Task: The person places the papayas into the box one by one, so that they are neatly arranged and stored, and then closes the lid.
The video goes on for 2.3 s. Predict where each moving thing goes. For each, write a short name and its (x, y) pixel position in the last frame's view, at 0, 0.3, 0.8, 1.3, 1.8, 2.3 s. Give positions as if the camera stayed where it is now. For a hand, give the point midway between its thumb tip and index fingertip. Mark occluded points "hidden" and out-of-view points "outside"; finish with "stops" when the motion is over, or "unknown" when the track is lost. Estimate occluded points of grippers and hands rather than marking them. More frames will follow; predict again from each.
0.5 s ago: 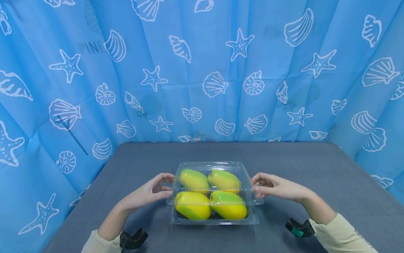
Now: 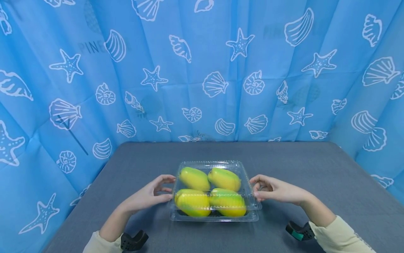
left hand: (178, 186) (178, 188) (177, 191) (176, 199) stops
right hand: (257, 188) (257, 190) (259, 198) (257, 202) stops

